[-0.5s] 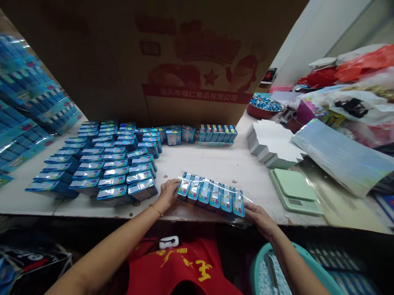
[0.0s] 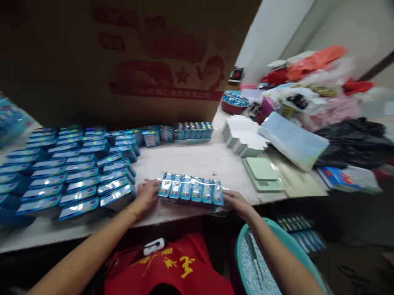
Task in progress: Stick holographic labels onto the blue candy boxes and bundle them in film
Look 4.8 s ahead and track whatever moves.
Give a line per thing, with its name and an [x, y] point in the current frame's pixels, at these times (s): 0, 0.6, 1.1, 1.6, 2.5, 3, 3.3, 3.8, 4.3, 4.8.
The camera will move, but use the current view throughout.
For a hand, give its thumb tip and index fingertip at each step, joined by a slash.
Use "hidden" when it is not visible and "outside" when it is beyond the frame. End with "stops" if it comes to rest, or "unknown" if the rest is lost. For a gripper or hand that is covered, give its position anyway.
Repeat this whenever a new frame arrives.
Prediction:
film-wrapped tray of blue candy boxes: [191, 192] [193, 175] [195, 115] [198, 119] stops
white die-cut cardboard tray blank: [246, 131] [246, 131] [246, 131] [229, 148] [186, 193] [187, 194] [186, 189] [183, 183] [184, 183] [183, 180]
left hand: [160, 190]/[164, 189] [169, 152]/[166, 158] [181, 99]/[177, 103] [177, 111]/[175, 114] [164, 221]/[172, 214] [166, 223]/[171, 220] [173, 215]/[173, 217] [181, 211]/[180, 213] [187, 210]/[182, 211] [186, 210]/[180, 213]
right hand: [225, 194]/[219, 195] [229, 157]/[230, 164] unknown

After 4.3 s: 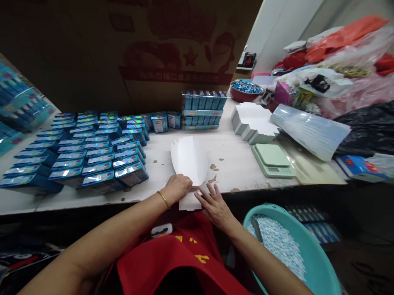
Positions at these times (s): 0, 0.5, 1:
right hand: [204, 204]/[194, 192] [199, 186]/[191, 179] [204, 183]/[206, 170]

